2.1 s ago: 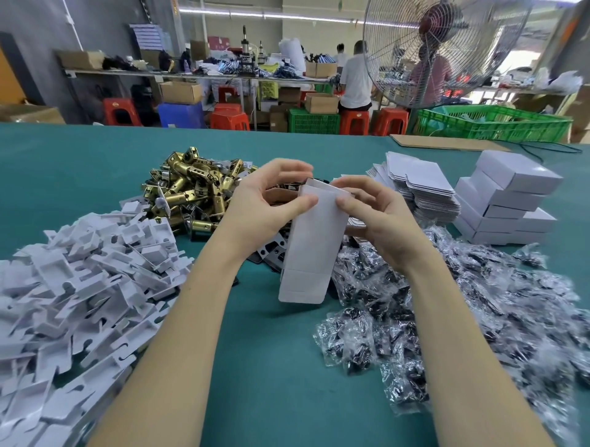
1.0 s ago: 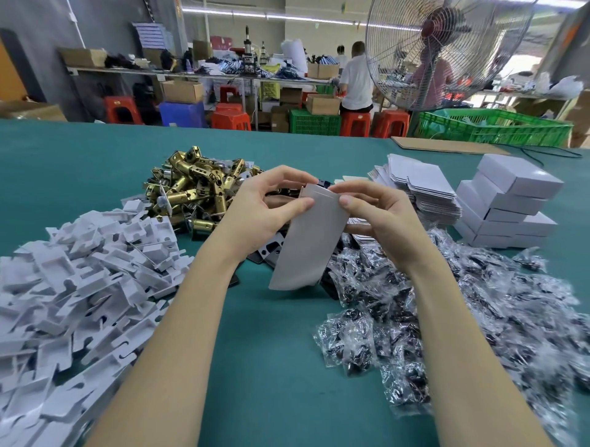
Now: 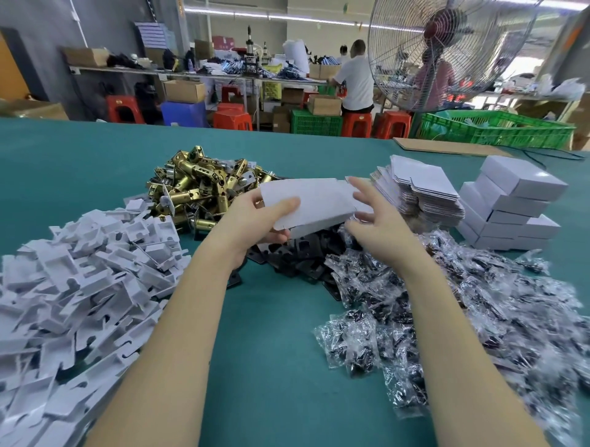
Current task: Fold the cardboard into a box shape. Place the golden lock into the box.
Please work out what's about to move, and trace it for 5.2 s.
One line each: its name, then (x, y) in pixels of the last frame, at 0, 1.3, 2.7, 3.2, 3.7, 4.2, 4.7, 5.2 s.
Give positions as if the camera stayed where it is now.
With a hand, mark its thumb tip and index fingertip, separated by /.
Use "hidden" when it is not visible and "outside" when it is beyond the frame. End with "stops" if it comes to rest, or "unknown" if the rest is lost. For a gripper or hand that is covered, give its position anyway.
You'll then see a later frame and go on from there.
white cardboard box: (313, 205) (301, 226) (301, 234) (302, 235) (297, 241) (301, 235) (298, 243) (278, 256)
golden lock latch: hidden hidden (258, 165) (269, 150) (288, 177) (294, 192) hidden hidden
left hand: (296, 197)/(290, 196) (246, 208)/(244, 212) (260, 161)/(257, 148) (251, 122)/(247, 106) (278, 150)/(284, 133) (292, 187)/(300, 182) (287, 189)/(292, 189) (258, 162)/(268, 212)
right hand: (346, 220)/(344, 177) (306, 233)/(306, 219) (304, 242)/(303, 218) (306, 244)/(308, 218) (304, 249)/(299, 222) (308, 246)/(302, 211) (305, 256)/(298, 221) (288, 276)/(273, 235)

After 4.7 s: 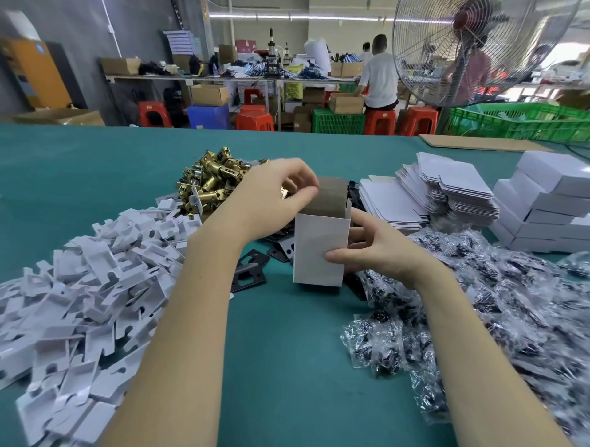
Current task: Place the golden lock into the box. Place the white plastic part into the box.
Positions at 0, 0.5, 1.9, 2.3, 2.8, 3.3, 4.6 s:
white cardboard box: (322, 242) (302, 255) (291, 255) (292, 254) (297, 252) (295, 255) (292, 251)
white plastic part: hidden hidden hidden hidden (244, 217) (239, 212) (304, 193)
left hand: (311, 188)/(316, 189) (282, 162)/(291, 211) (214, 248)/(213, 245) (213, 231)/(213, 229) (216, 199)/(236, 194) (216, 193)/(225, 186) (275, 131)/(271, 168)
right hand: (328, 255)/(321, 220) (311, 274)/(296, 234) (279, 288)/(275, 265) (278, 288)/(273, 265) (283, 271)/(281, 248) (288, 239)/(286, 223) (315, 207)/(305, 188)

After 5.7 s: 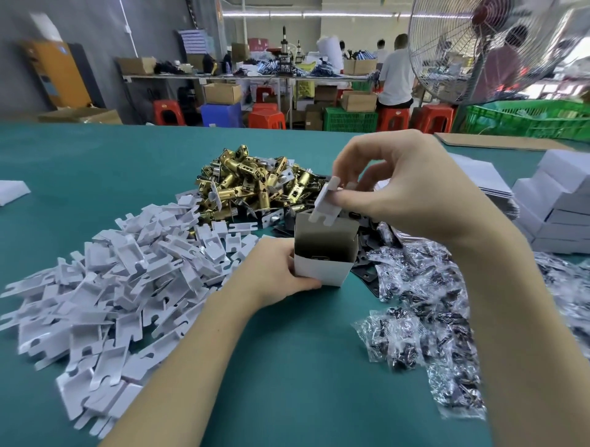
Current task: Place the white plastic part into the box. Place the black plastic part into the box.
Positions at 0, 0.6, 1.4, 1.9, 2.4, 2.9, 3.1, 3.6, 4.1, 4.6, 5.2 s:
white cardboard box: (325, 255) (324, 244) (311, 243) (331, 254) (329, 257) (323, 255) (321, 245) (320, 244) (321, 244) (320, 246) (320, 250)
white plastic part: (326, 202) (339, 216) hidden hidden hidden hidden hidden hidden hidden hidden hidden
black plastic plate: hidden hidden hidden hidden hidden (366, 218) (374, 210) (376, 190) (363, 186) (324, 201) (313, 220)
left hand: (319, 286)/(323, 270) (303, 275)/(296, 252) (295, 276)/(302, 246) (322, 298)/(320, 262) (317, 298)/(325, 265) (317, 295)/(320, 263) (318, 284)/(314, 254) stops
right hand: (331, 197)/(337, 193) (339, 217)/(349, 215) (357, 203)/(330, 205) (375, 271)/(370, 264) (339, 260)/(351, 259) (366, 215)/(377, 218) (376, 197)/(379, 200) (378, 182)/(369, 176) (397, 194)/(350, 179) (334, 189)/(314, 174) (328, 207)/(301, 207)

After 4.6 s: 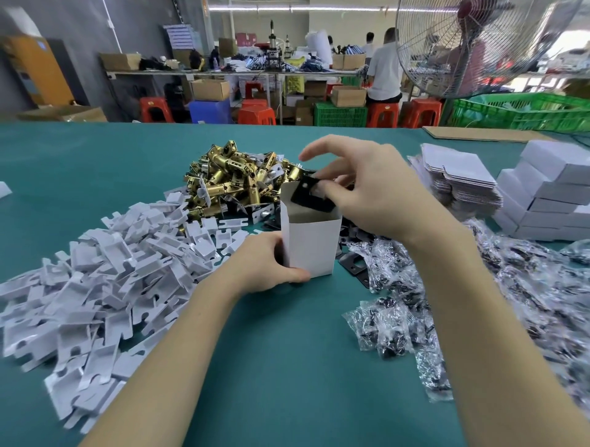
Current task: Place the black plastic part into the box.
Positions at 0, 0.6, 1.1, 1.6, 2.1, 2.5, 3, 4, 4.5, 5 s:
white cardboard box: (311, 240) (310, 243) (312, 241) (316, 248) (323, 247) (321, 249) (321, 244) (321, 253) (317, 261) (313, 263)
black plastic plate: (313, 194) (303, 213) (314, 199) (316, 204) (326, 208) (328, 210) (327, 199) (330, 216) (321, 238) (311, 240)
left hand: (310, 274)/(303, 245) (309, 275)/(304, 246) (309, 280)/(304, 264) (306, 275)/(312, 243) (308, 276)/(315, 236) (307, 290)/(318, 257) (316, 286)/(316, 258) (312, 298)/(319, 259) (308, 300)/(317, 266) (302, 302)/(311, 269)
right hand: (322, 182)/(301, 167) (317, 200)/(290, 200) (329, 191)/(308, 186) (330, 195)/(309, 188) (336, 202)/(314, 198) (334, 200)/(319, 195) (336, 194)/(323, 187) (326, 200)/(326, 202) (332, 208)/(318, 213) (329, 221)/(307, 229)

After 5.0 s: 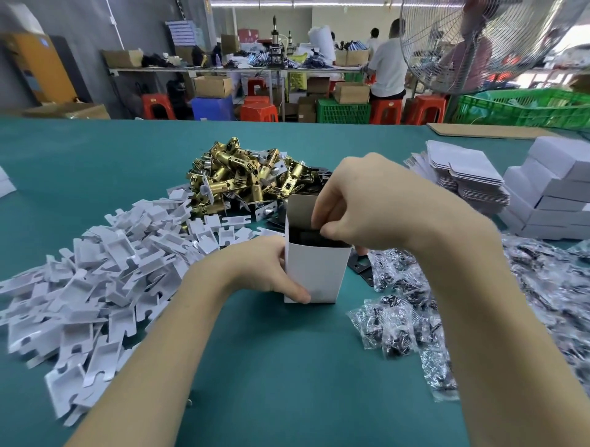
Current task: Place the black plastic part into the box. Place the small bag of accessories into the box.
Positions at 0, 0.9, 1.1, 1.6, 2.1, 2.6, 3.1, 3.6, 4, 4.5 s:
white cardboard box: (316, 261) (318, 231) (319, 228) (339, 257) (337, 237) (325, 228) (319, 227) (320, 217) (327, 231) (322, 246)
black plastic plate: (315, 238) (315, 216) (314, 205) (337, 200) (338, 185) (336, 182) hidden hidden hidden hidden
left hand: (305, 300)/(315, 267) (300, 244)/(300, 237) (306, 247)/(303, 234) (325, 293)/(341, 264) (334, 254)/(350, 248) (339, 214)/(350, 243) (335, 226)/(341, 235) (331, 257)/(339, 225) (314, 270)/(313, 246) (310, 285)/(308, 267)
right hand: (333, 218)/(311, 227) (341, 194)/(328, 198) (343, 183)/(329, 187) (355, 185)/(344, 189) (354, 181)/(349, 184) (351, 186)/(344, 181) (353, 185)/(330, 187) (322, 231)/(317, 216) (325, 245)/(318, 227) (362, 267)/(354, 247)

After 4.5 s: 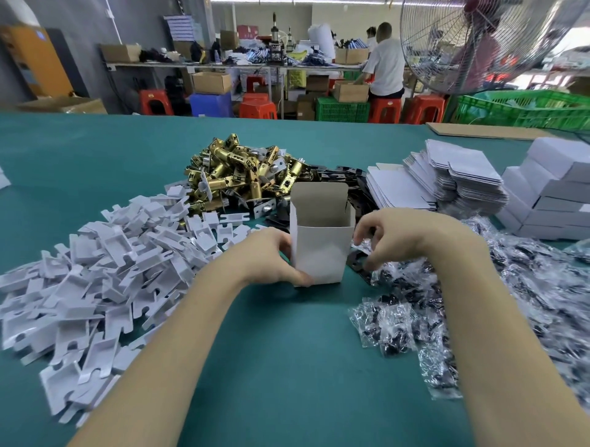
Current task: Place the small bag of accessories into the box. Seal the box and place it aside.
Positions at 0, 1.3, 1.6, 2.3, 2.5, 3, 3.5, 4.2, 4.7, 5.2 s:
small clear bag of accessories: (387, 269) (309, 205) (316, 213) hidden hidden hidden hidden hidden hidden hidden
left hand: (308, 283)/(307, 265) (312, 266)/(308, 244) (313, 264)/(308, 243) (312, 265)/(305, 244) (313, 264)/(308, 243) (292, 195)/(304, 198) (300, 197)/(306, 204) (305, 199)/(313, 192) (320, 197)/(323, 204) (315, 204)/(333, 195)
right hand: (361, 266)/(353, 245) (325, 197)/(306, 197) (332, 205)/(305, 211) (343, 219)/(296, 221) (342, 216)/(295, 219) (351, 204)/(341, 198) (338, 208)/(327, 210) (335, 208)/(324, 210) (338, 201)/(323, 210) (341, 187)/(321, 209)

